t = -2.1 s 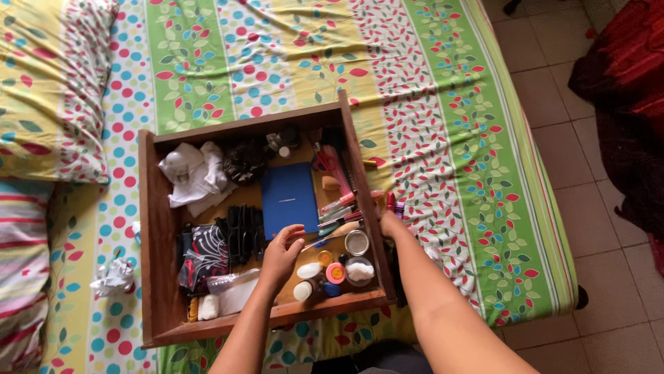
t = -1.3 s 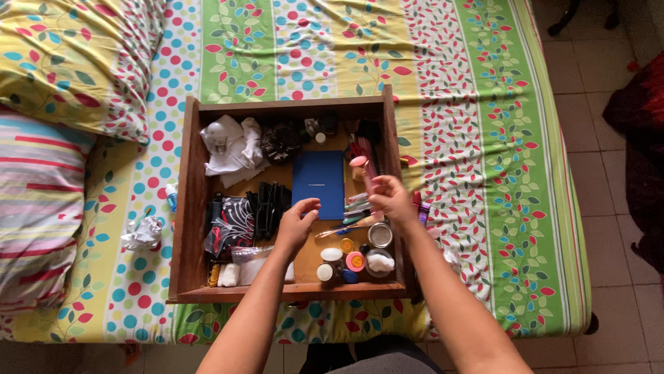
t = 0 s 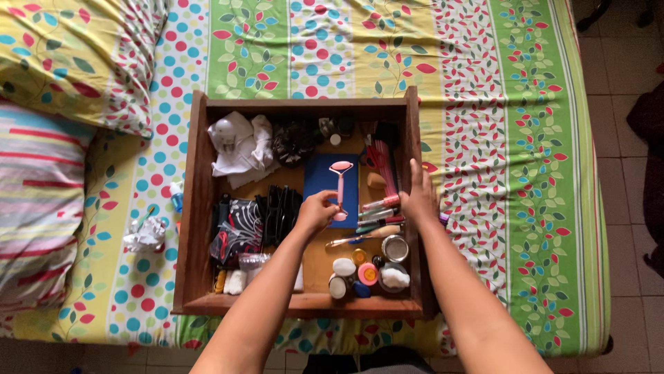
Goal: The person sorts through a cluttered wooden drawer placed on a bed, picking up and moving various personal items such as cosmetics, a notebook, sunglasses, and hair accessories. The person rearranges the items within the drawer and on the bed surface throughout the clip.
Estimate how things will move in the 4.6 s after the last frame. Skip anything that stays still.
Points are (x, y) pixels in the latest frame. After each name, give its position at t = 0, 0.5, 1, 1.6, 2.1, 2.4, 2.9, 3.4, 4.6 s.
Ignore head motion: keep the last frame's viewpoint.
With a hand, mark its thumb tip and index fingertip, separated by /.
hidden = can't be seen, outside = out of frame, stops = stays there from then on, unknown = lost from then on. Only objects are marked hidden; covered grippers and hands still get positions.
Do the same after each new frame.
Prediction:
pink facial roller: (340, 187) (362, 149) (363, 139) (368, 145) stops
black-framed glasses: (438, 273) (438, 273) (438, 273) (438, 273) (438, 273) (438, 273) (448, 280) (470, 267) (279, 239)
left hand: (339, 209)/(341, 198) (360, 168)/(358, 157) (360, 156)/(354, 145) (353, 186)/(350, 173) (354, 205)/(352, 192) (346, 209)/(344, 195) (349, 221)/(345, 208) (328, 229)/(326, 215) (279, 238)/(278, 233)
right hand: (402, 193)/(415, 156) (407, 188)/(413, 156) (409, 187)/(412, 156) (409, 187)/(413, 155) (400, 185)/(408, 155) (447, 210)/(449, 202) (440, 280)/(451, 275) (459, 263)/(477, 259) (310, 244)/(300, 221)

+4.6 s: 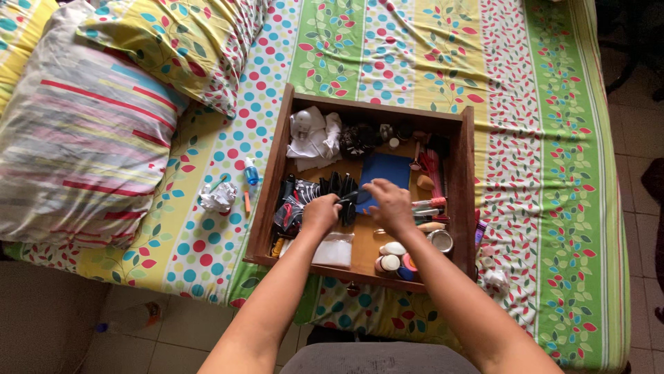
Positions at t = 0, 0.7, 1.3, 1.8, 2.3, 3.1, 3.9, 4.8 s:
black-framed glasses: (349, 198) (335, 188) (324, 195) (323, 192) stops
small plastic bag of cotton: (496, 279) hidden hidden hidden hidden hidden (489, 260) (514, 256)
left hand: (340, 205)/(338, 203) (330, 201)/(326, 196) (328, 212)/(326, 206) (331, 218)/(329, 194) (364, 198)/(353, 169) (421, 215)/(419, 186) (420, 220)/(418, 195) (415, 219)/(413, 196)
right hand: (371, 209)/(368, 187) (455, 244)/(476, 225) (454, 245)/(472, 227) (453, 246)/(471, 227) (453, 245)/(467, 226) (472, 237)/(473, 231) (463, 266)/(490, 239) (503, 256)/(510, 253)

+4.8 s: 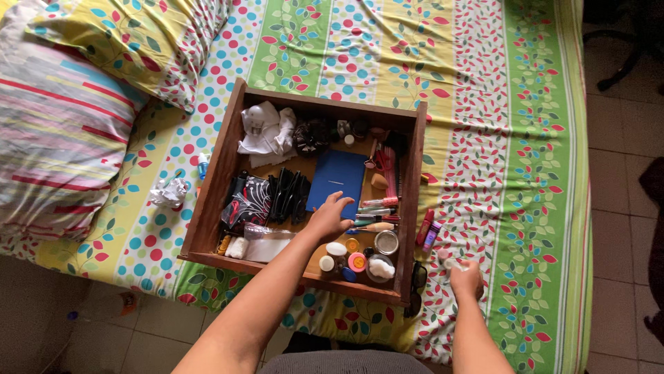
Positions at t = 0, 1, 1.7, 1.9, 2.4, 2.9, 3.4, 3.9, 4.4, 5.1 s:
small plastic bag of cotton: (460, 266) (341, 203) (316, 203) (311, 202) (278, 223) (242, 238) (235, 239) stops
dark sunglasses: (416, 289) (416, 289) (416, 289) (416, 289) (416, 289) (416, 289) (416, 289) (416, 289) (410, 284) (408, 215)
left hand: (350, 225)/(351, 201) (340, 209)/(342, 204) (323, 205)/(324, 196) (316, 200)/(317, 194) (277, 221)/(277, 217) (269, 231)/(272, 229) (296, 210)/(295, 205) (322, 200)/(323, 192) (322, 203)/(324, 195) (343, 204)/(345, 193)
right hand: (455, 264)/(464, 261) (351, 211)/(349, 192) (335, 201)/(335, 197) (327, 200)/(326, 191) (374, 218)/(373, 213) (403, 225)/(402, 219) (479, 249)/(481, 245) (414, 267)/(423, 260) (405, 281)/(422, 257) (418, 208)/(429, 192)

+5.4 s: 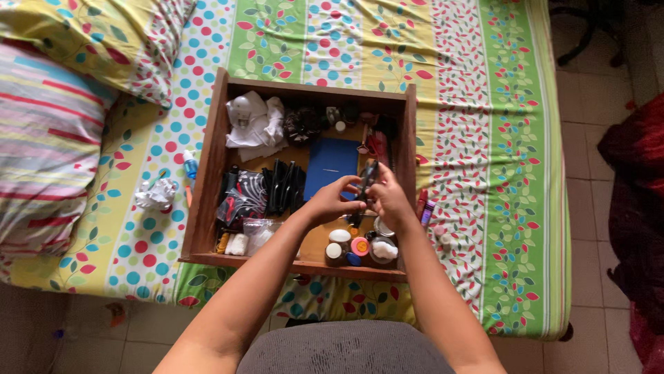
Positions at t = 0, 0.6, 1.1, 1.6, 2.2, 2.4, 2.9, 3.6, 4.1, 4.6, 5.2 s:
dark sunglasses: (364, 192) (289, 178) (290, 183) (290, 167) (295, 173) (293, 173) (293, 166) (291, 175) stops
red mascara tube: (421, 205) (421, 205) (421, 205) (421, 205) (421, 205) (421, 205) (421, 205) (421, 205) (408, 198) (432, 183) (355, 142)
left hand: (363, 207)/(359, 180) (301, 190)/(295, 174) (287, 190)/(281, 183) (299, 184)/(290, 182) (307, 195)/(292, 197) (309, 193)/(292, 195) (309, 185)/(296, 188) (292, 199)/(291, 196) (291, 208)/(290, 204) (295, 202)/(294, 199) (353, 153)/(341, 133)
right hand: (370, 191)/(377, 162) (358, 182)/(358, 171) (391, 197)/(418, 171) (399, 190)/(410, 158) (397, 187)/(408, 159) (396, 188)/(406, 160) (393, 185)/(403, 157) (418, 190)/(419, 186) (396, 217)/(397, 206) (425, 190)/(425, 184) (353, 168)/(347, 156)

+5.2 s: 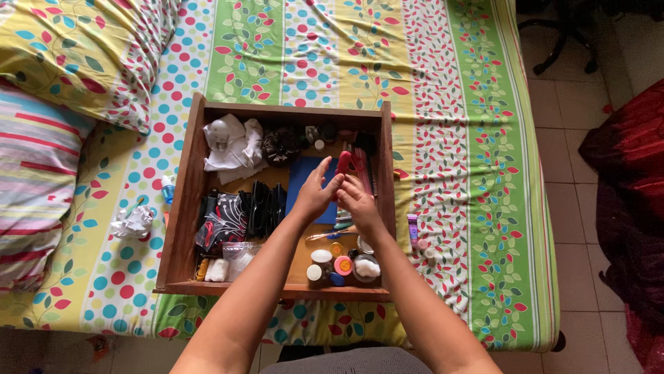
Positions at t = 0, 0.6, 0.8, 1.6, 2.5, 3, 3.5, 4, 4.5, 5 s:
red mascara tube: (342, 169) (339, 184) (343, 197) (358, 232) (351, 222) stops
pink and white contact lens case: (428, 246) (428, 246) (428, 246) (428, 246) (428, 246) (428, 246) (421, 249) (438, 243) (347, 203) (303, 219)
left hand: (341, 177)/(328, 157) (335, 193)/(335, 181) (339, 207)/(341, 195) (303, 230)/(302, 220) (302, 229)/(301, 218) (298, 232)/(297, 221) (300, 235)/(298, 225) (297, 229)/(296, 220) (307, 222)/(308, 217) (305, 222)/(306, 221)
right hand: (341, 192)/(335, 180) (343, 198)/(342, 193) (346, 203)/(346, 187) (369, 220)/(369, 214) (422, 191)/(425, 183) (423, 253)/(436, 238) (415, 258)/(418, 244) (421, 249)/(431, 237) (342, 214)/(348, 193) (319, 225)/(326, 203)

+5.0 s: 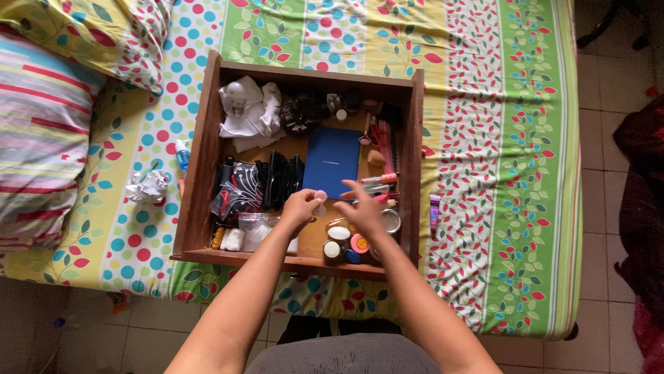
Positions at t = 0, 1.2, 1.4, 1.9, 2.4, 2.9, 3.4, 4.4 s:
pink and white contact lens case: (320, 196) (320, 210) stops
purple cosmetic tube: (435, 210) (435, 210) (435, 210) (435, 210) (431, 208) (431, 204) (440, 180) (374, 181)
left hand: (321, 200)/(322, 198) (320, 209)/(314, 203) (322, 206)/(317, 198) (343, 190)/(344, 179) (395, 193)/(397, 169) (411, 214)/(419, 168) (421, 196)/(416, 168) (358, 181)/(363, 179)
right hand: (336, 205)/(344, 181) (403, 202)/(420, 171) (402, 198)/(419, 171) (462, 219)/(460, 217) (423, 219)/(439, 203) (431, 219)/(426, 203) (438, 194)/(439, 185) (397, 175)/(398, 159)

